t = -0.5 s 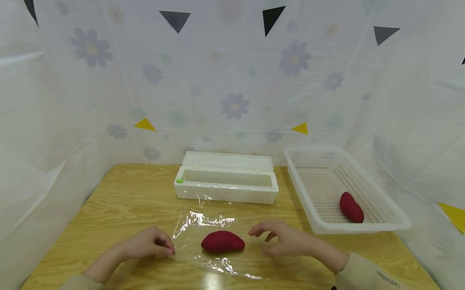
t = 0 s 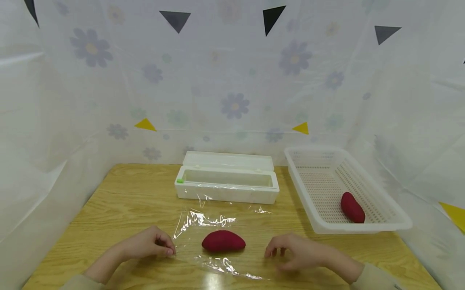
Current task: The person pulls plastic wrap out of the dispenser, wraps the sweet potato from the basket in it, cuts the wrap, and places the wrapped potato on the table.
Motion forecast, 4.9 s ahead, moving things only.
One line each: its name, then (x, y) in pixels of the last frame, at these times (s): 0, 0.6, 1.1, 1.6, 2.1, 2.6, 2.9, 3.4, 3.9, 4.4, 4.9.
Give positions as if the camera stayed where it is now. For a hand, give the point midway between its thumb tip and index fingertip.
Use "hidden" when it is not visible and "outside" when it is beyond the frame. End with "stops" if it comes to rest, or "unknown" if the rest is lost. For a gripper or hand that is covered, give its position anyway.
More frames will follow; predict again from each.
clear plastic wrap sheet: (220, 235) (221, 236) (221, 236) (222, 230) (223, 225) (223, 225) (223, 225) (221, 226) stops
left hand: (174, 254) (175, 254) (175, 254) (175, 250) (173, 239) (174, 229) (176, 228) (177, 228) (177, 229) (177, 227) (195, 222)
right hand: (273, 264) (275, 278) (276, 274) (277, 259) (278, 242) (273, 237) (271, 238) (265, 233) (231, 231) (224, 232) (224, 230)

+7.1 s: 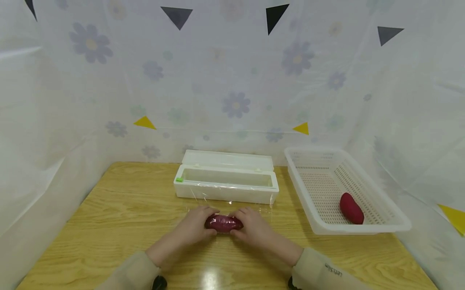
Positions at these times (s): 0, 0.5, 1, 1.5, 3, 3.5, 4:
purple-red sweet potato: (223, 223) (224, 219) (224, 216) (224, 213) (222, 205) stops
clear plastic wrap sheet: (223, 215) (224, 213) (224, 211) (224, 210) (222, 203) stops
left hand: (220, 222) (221, 218) (220, 211) (220, 208) (217, 200) (189, 179) (185, 174)
right hand: (232, 225) (233, 220) (234, 213) (234, 214) (229, 205) stops

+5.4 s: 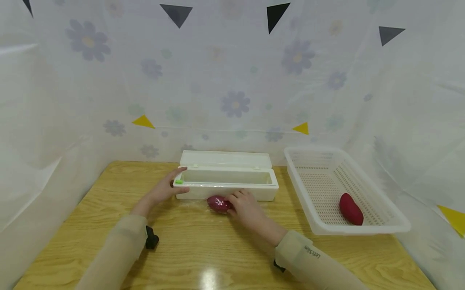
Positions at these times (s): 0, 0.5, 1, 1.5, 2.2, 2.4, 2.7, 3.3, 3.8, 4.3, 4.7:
green slide cutter: (179, 182) (179, 182) (179, 182) (179, 182) hidden hidden hidden hidden (186, 182) (189, 182) (191, 182)
right hand: (228, 205) (216, 193) (197, 177) (185, 177) (179, 182) (180, 182) (182, 183) (186, 183) (189, 183) (191, 183) (193, 183)

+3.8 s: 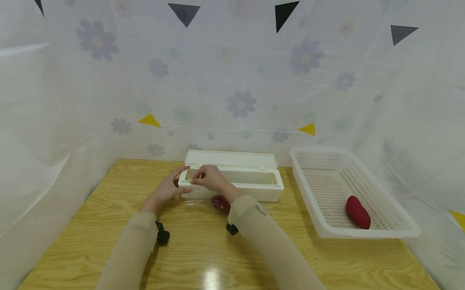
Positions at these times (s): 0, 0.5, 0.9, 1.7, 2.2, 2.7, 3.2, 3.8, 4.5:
green slide cutter: (191, 181) (194, 181) (195, 181) (198, 181) (200, 181) (203, 181) (220, 182) (249, 184) (256, 184)
right hand: (193, 182) (196, 182) (198, 182) (200, 182) (202, 182) (205, 183) (223, 183) (250, 185) (259, 185)

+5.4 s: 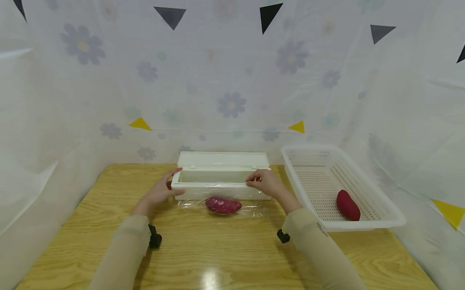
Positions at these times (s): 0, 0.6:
green slide cutter: (248, 183) (258, 183)
right hand: (248, 183) (259, 183)

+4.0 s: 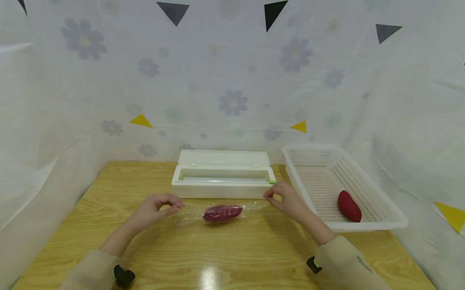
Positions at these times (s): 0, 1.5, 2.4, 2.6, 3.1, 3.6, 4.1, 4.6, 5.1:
purple-red sweet potato: (222, 213) (222, 213) (220, 213) (222, 211) (223, 215) (231, 223) stops
clear plastic wrap sheet: (222, 211) (222, 215) (215, 215) (215, 213) (220, 216) (230, 223) (231, 219) (221, 220) (221, 220)
left hand: (182, 208) (183, 230) (183, 227) (180, 222) (206, 213) (227, 224) (227, 220) (209, 207) (198, 217)
right hand: (268, 198) (267, 218) (230, 213) (231, 212) (232, 215) (241, 222) (238, 220) stops

